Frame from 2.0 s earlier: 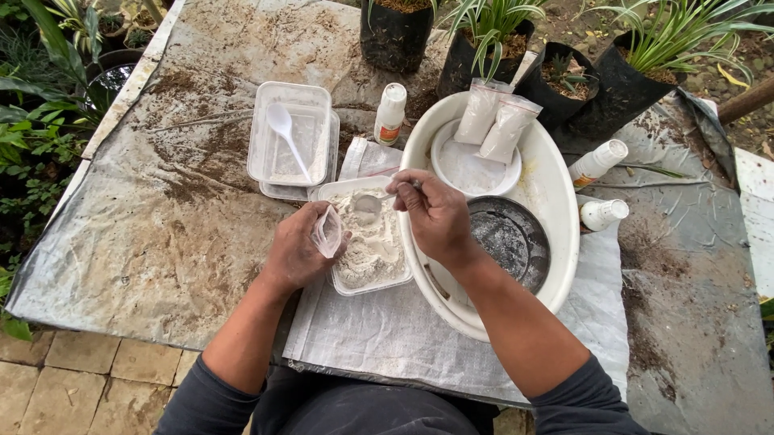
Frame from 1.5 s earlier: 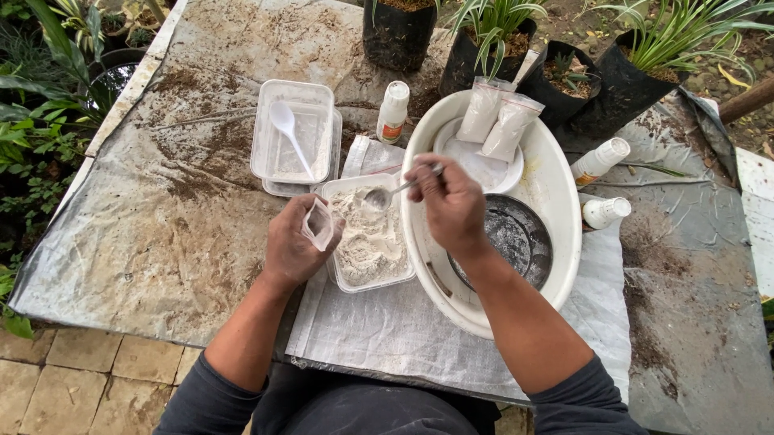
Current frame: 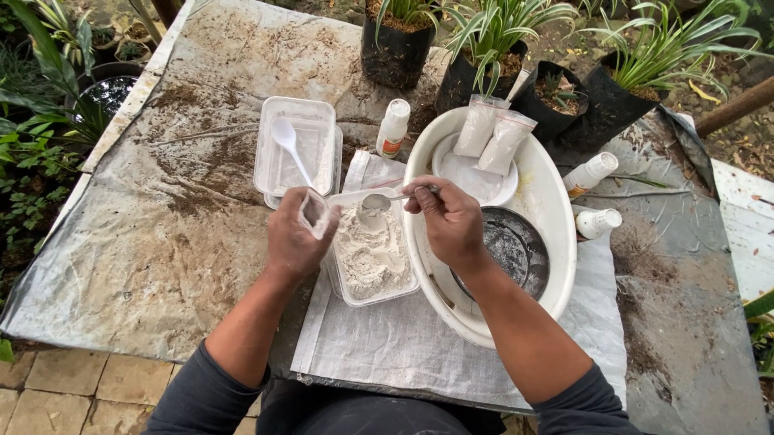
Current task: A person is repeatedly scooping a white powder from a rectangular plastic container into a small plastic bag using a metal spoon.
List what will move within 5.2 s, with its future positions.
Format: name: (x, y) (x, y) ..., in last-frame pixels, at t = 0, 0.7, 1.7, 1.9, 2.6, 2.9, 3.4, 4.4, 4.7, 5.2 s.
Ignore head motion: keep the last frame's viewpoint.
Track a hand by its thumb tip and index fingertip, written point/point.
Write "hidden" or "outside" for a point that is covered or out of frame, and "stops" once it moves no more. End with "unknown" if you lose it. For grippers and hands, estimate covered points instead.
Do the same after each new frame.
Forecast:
metal spoon: (393, 198) (406, 201) (392, 197) (380, 201) (368, 211) (382, 197) (380, 202) (392, 201) (399, 193) (390, 197)
small clear plastic zip bag: (314, 215) (332, 225) (321, 221) (321, 223) (322, 224) (322, 225) (322, 225) (324, 226) (328, 225) (331, 227)
left hand: (339, 210)/(321, 201) (354, 226)/(336, 206) (341, 218)/(328, 205) (342, 221)/(326, 206) (341, 223)/(327, 206) (341, 222)/(327, 207) (342, 224)/(328, 207) (347, 227)/(333, 207) stops
right hand: (418, 187)/(407, 188) (432, 180)/(423, 178) (421, 185)/(414, 185) (392, 195)/(387, 193) (380, 207)/(375, 206) (394, 195)/(389, 194) (391, 200)/(384, 199) (400, 190)/(397, 190) (418, 183)/(412, 179) (403, 191)/(400, 190)

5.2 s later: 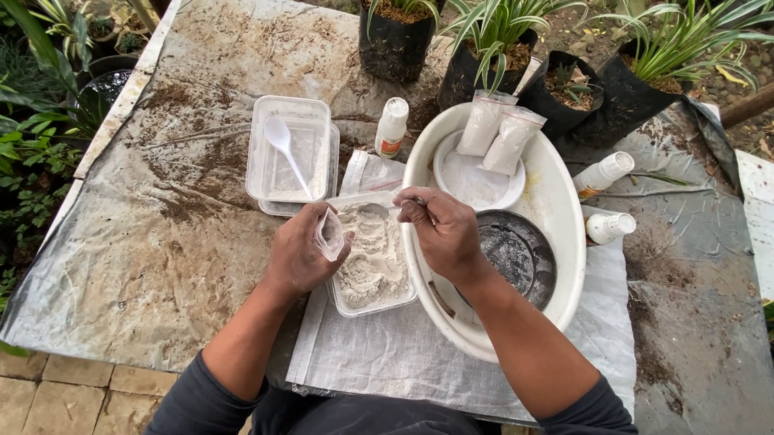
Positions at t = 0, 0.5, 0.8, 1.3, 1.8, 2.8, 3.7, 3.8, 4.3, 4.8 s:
metal spoon: (389, 208) (395, 205) (394, 207) (397, 206) (410, 209) (399, 200) (387, 210) (390, 208) (403, 207) (401, 201)
small clear plastic zip bag: (329, 236) (329, 235) (332, 236) (332, 237) (336, 239) (297, 220) (323, 237) stops
left hand: (350, 236)/(332, 212) (350, 238)/(333, 213) (352, 242)/(335, 215) (351, 240)/(335, 216) (354, 245)/(336, 219) (325, 221)/(308, 206) (344, 242)/(332, 212) stops
right hand: (403, 201)/(400, 200) (413, 197)/(408, 195) (407, 200)/(403, 198) (414, 198)/(409, 193) (459, 190)/(446, 182) (423, 196)/(416, 195) (408, 197)/(396, 199) (413, 197)/(400, 198) (455, 190)/(439, 182) (438, 198)/(424, 191)

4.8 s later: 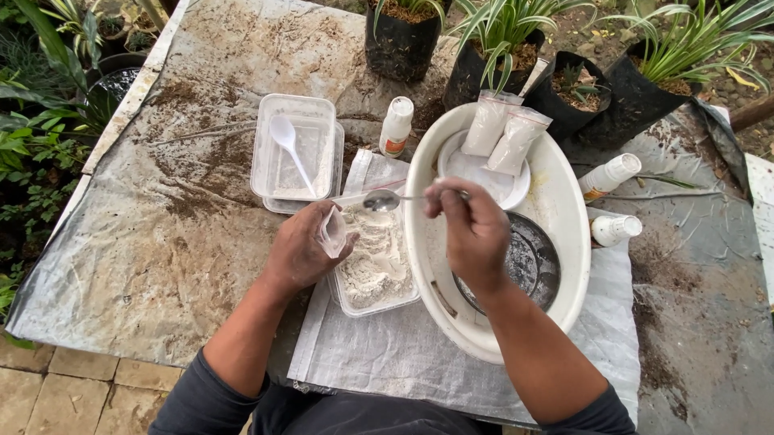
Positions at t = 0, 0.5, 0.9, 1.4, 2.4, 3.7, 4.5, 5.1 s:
metal spoon: (409, 198) (398, 205) (410, 199) (372, 228) (399, 202) (369, 231) (379, 220) (392, 210)
right hand: (446, 196)/(432, 188) (417, 195)/(407, 194) (442, 187)/(431, 177) (399, 226)/(388, 224) (422, 195)/(413, 193) (392, 231)/(381, 228) (392, 216)/(386, 221) (408, 206)/(402, 210)

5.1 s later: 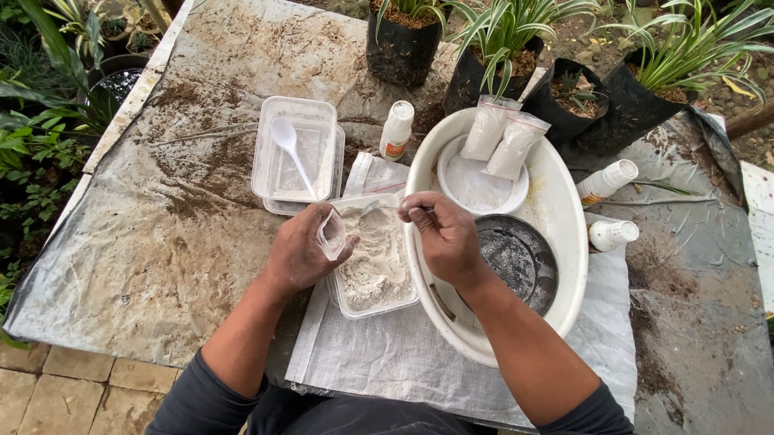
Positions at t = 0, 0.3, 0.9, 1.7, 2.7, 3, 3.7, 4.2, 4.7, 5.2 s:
right hand: (410, 208)/(404, 211) (419, 205)/(413, 209) (402, 213)/(398, 215) (416, 203)/(408, 206) (398, 213)/(396, 211) (398, 211)/(396, 211) (399, 211)/(400, 209) (390, 225)/(388, 224) (399, 227)/(395, 225) (399, 225)/(397, 222)

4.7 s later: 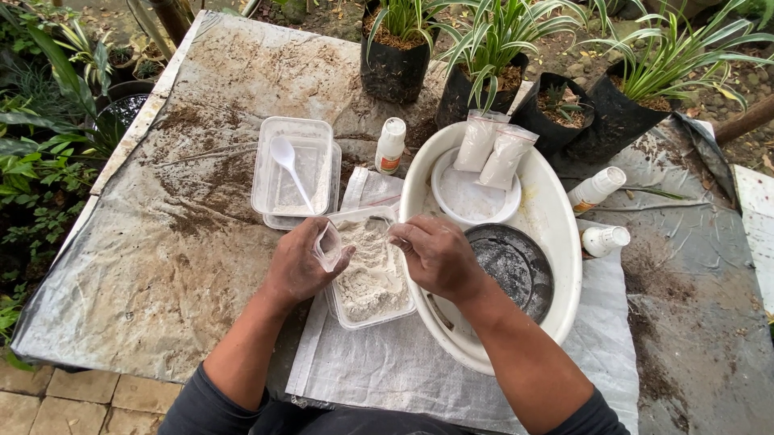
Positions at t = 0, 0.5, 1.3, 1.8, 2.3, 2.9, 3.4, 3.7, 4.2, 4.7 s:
metal spoon: (386, 227) (390, 230) (395, 227) (398, 225) (396, 227) (396, 228) (403, 222) stops
right hand: (393, 236)/(390, 235) (393, 235)/(391, 232) (412, 225)/(407, 228) (417, 221)/(412, 226) (416, 222)/(411, 228) (415, 222)/(410, 228) (422, 216)/(417, 217) (416, 218)/(413, 222) stops

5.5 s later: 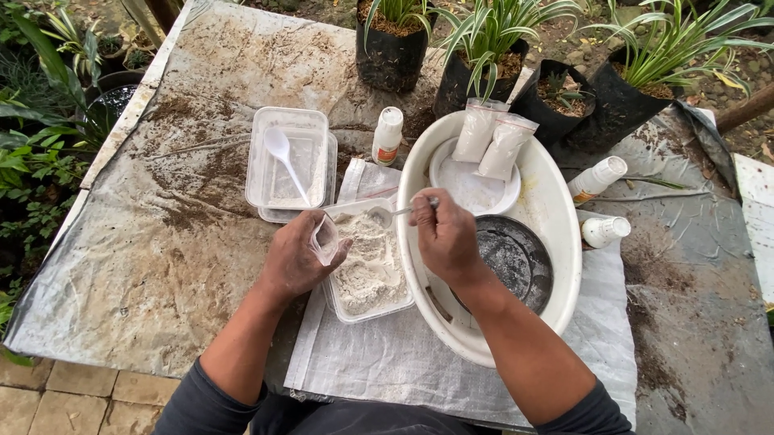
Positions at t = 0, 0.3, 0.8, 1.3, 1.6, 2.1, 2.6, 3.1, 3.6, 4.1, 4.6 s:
metal spoon: (399, 211) (413, 204) (356, 241) (383, 222) (402, 210) (393, 217) stops
small clear plastic zip bag: (324, 240) (326, 239) (330, 240) (325, 244) (335, 243) (360, 237) (358, 230) (354, 248) (349, 236) (344, 229) (327, 222)
left hand: (348, 246)/(327, 223) (348, 246)/(327, 222) (347, 253)/(331, 221) (347, 253)/(331, 222) (355, 250)/(332, 221) (359, 264)/(351, 212) (358, 244)/(349, 205) (365, 276)/(355, 238) (360, 260)/(340, 217) (343, 236)/(334, 210) (345, 238)/(315, 200)
right hand: (416, 201)/(412, 205) (448, 186)/(437, 193) (391, 234)/(379, 248) (419, 206)/(405, 215) (442, 189)/(427, 200) (400, 209)/(401, 211) (361, 240)/(362, 231) (366, 236)/(368, 236) (341, 285)/(355, 234) (330, 312)/(329, 247) (321, 306)/(332, 236)

